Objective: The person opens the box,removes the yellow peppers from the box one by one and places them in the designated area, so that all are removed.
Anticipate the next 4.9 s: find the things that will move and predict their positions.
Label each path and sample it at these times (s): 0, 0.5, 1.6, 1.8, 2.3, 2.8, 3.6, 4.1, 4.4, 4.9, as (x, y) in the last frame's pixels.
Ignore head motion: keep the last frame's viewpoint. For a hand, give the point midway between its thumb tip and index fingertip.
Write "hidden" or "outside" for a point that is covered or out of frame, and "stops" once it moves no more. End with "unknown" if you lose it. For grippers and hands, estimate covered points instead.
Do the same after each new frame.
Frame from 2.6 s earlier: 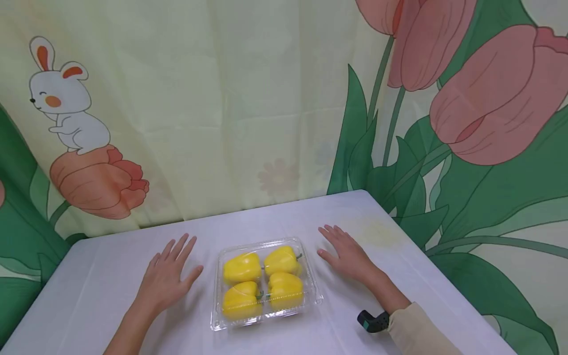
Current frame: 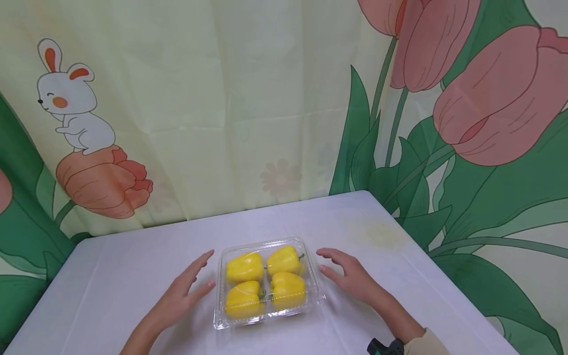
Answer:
left hand: (217, 267) (222, 270) (229, 276) (229, 277) (232, 286) (235, 286) stops
right hand: (320, 261) (318, 271) (321, 282) (321, 285) (321, 293) (320, 296) stops

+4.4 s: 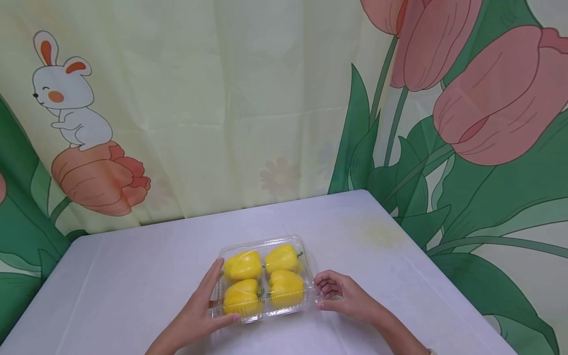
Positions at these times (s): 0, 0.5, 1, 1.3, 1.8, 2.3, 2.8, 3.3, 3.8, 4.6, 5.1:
left hand: (235, 287) (235, 287) (235, 286) (234, 286) (234, 286) (234, 287) (228, 289) (225, 294) (226, 298) stops
right hand: (317, 295) (318, 298) (318, 296) (317, 298) (318, 297) (322, 294) (321, 279) (320, 269) (314, 266) (308, 275) (308, 276)

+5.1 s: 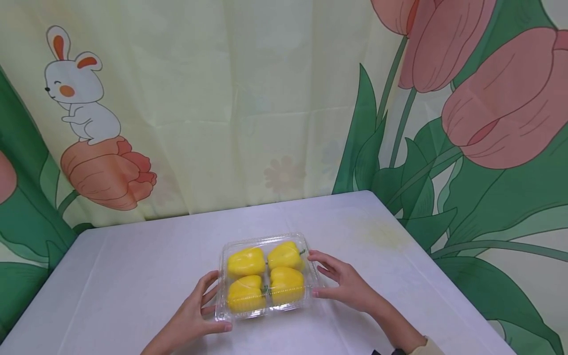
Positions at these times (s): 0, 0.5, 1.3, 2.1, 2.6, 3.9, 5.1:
left hand: (230, 295) (229, 296) (229, 306) (227, 316) (227, 307) (228, 277) (223, 267)
right hand: (311, 275) (311, 275) (311, 275) (311, 273) (314, 267) (321, 260) (311, 258)

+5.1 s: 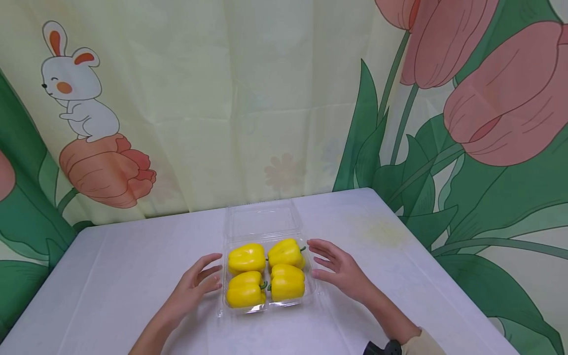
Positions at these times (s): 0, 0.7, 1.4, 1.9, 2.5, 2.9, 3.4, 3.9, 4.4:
right hand: (312, 256) (307, 258) (303, 261) (301, 262) (297, 267) (294, 270) (292, 272) (290, 276) (287, 280)

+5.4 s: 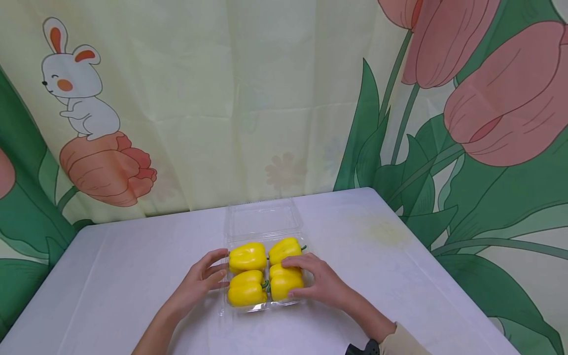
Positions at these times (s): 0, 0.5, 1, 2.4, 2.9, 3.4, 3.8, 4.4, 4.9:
yellow bell pepper: (287, 281) (287, 281) (287, 280) (288, 279) (288, 277) (289, 277) (291, 276) (293, 271) (296, 269)
right hand: (285, 280) (286, 283) (285, 280) (289, 278) (291, 276) (293, 275) (296, 273) (300, 268) (302, 266)

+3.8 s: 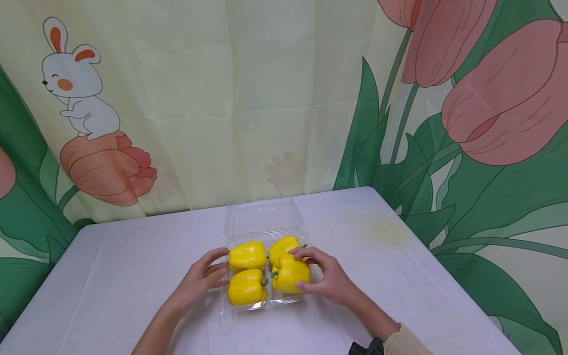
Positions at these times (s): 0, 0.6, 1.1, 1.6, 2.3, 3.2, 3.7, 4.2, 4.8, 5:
yellow bell pepper: (292, 274) (294, 269) (296, 267) (300, 261) (304, 257) (312, 251) (314, 249) (317, 245) (319, 242) (320, 241)
right hand: (297, 272) (300, 267) (302, 264) (307, 260) (310, 256) (317, 250) (319, 248) (322, 244) (326, 240) (326, 239)

